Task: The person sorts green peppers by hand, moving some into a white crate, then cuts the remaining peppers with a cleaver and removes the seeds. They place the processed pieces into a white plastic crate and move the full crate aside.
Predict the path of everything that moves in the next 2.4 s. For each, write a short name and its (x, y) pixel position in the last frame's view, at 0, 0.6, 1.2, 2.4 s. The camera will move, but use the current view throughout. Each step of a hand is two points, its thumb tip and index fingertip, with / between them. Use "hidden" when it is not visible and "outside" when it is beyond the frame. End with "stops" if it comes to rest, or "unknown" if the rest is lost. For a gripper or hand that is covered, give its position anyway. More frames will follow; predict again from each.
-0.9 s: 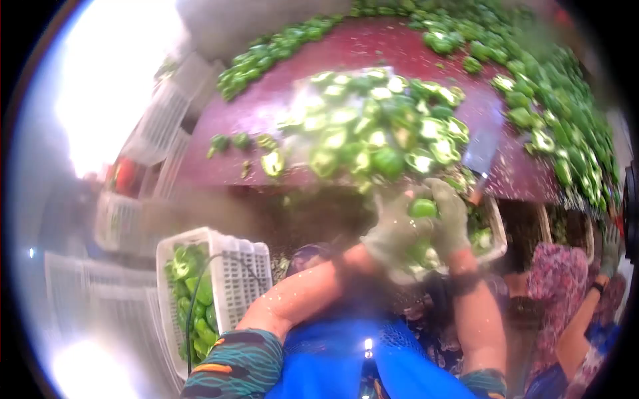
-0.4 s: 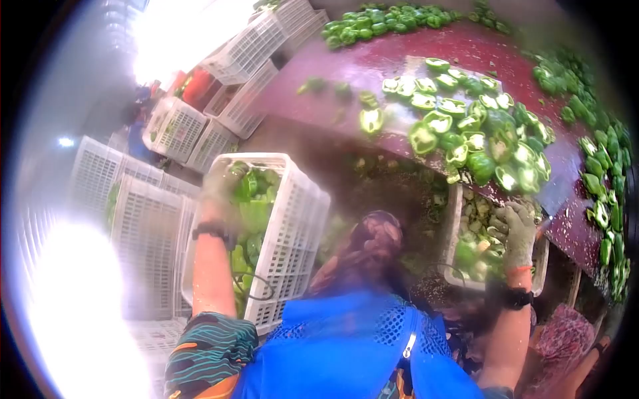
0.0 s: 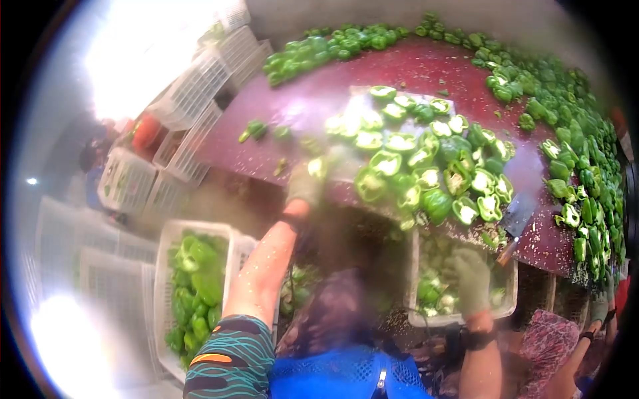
green pepper half with white core: (316, 168) (384, 217) (439, 238) (439, 246)
left hand: (325, 178)/(314, 160) (360, 223)/(375, 218) (452, 270)/(458, 252) (452, 262)/(456, 253)
right hand: (458, 258)/(453, 253) (440, 259)/(435, 252) (452, 269)/(457, 262) (436, 272)/(434, 270)

